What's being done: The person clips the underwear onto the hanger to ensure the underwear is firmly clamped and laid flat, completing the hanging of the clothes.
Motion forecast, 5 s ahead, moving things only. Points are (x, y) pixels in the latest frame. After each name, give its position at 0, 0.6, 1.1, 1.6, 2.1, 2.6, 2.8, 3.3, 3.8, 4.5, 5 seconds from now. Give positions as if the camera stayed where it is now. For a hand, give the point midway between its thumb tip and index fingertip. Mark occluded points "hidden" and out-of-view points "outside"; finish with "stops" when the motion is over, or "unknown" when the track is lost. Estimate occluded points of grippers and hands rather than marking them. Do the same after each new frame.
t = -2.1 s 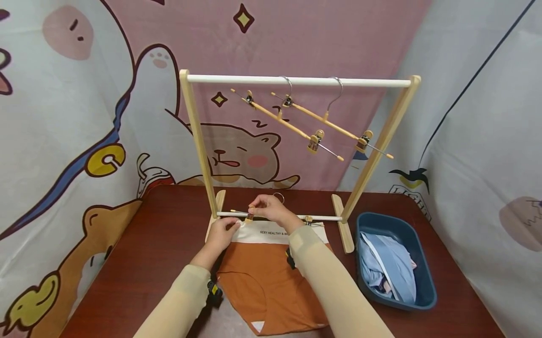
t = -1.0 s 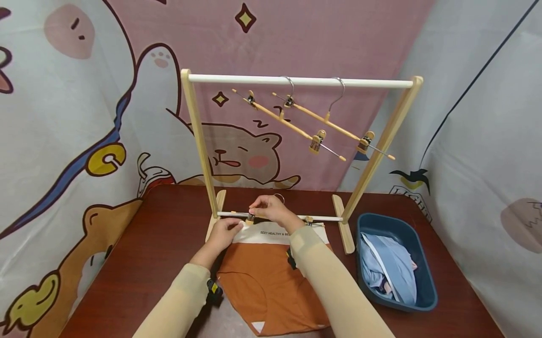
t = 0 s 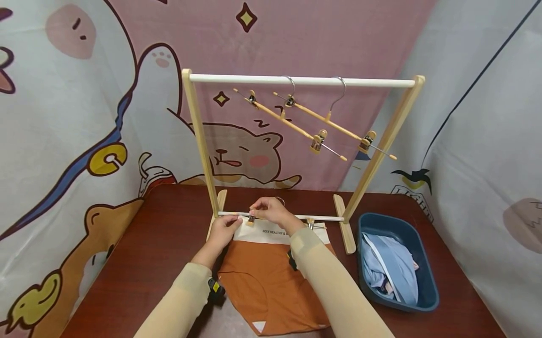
left hand: (247, 220) (245, 218) (243, 220) (265, 227) (304, 244) (301, 238) (299, 236) (300, 237) (300, 232) (308, 231) (306, 232)
right hand: (256, 212) (257, 209) (293, 203) (323, 223) (315, 221) (315, 221) (316, 221) (315, 216) stops

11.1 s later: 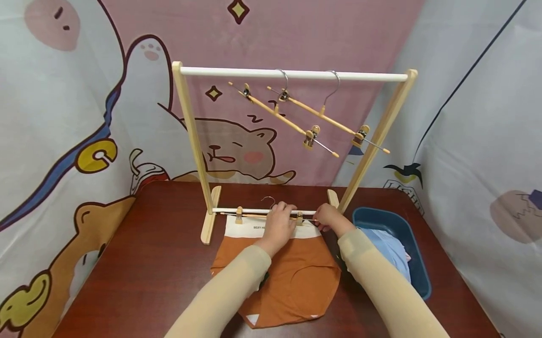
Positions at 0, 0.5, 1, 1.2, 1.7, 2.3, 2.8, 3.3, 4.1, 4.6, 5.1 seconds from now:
left hand: (302, 217) (308, 216) (307, 210) (306, 209) (306, 208) (305, 208) (305, 206) stops

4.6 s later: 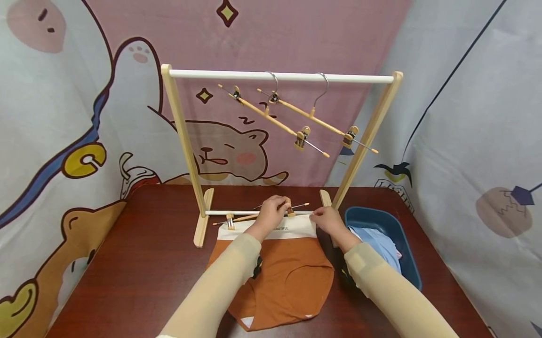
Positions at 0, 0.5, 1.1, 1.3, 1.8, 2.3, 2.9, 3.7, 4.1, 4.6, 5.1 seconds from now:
left hand: (297, 204) (296, 203) (295, 202) (294, 201) (294, 202) (295, 203) (294, 203) (295, 203) (295, 203) (293, 204) (258, 197)

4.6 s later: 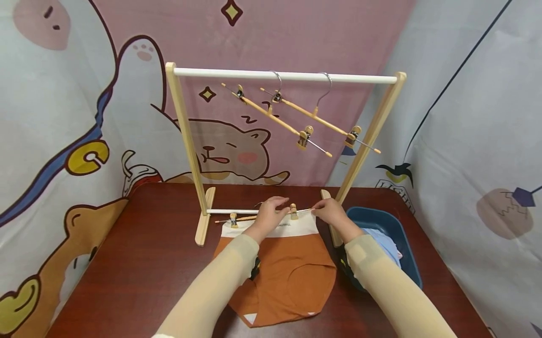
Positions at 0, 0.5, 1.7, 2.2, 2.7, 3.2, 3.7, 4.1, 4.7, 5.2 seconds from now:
orange underwear with white waistband: (274, 269) (273, 269) (266, 270) (268, 261) (271, 231) (266, 232) (267, 210) (263, 187) (261, 194) (271, 227)
wooden clip hanger: (263, 216) (266, 216) (267, 219) (265, 214) (269, 198) (266, 202) (261, 177) (254, 154) (257, 155) (258, 168)
left hand: (295, 203) (260, 196) (202, 171) stops
right hand: (318, 211) (321, 218) (270, 217) (271, 213) (274, 196) (270, 199) (265, 177) (260, 152) (264, 153) (266, 159)

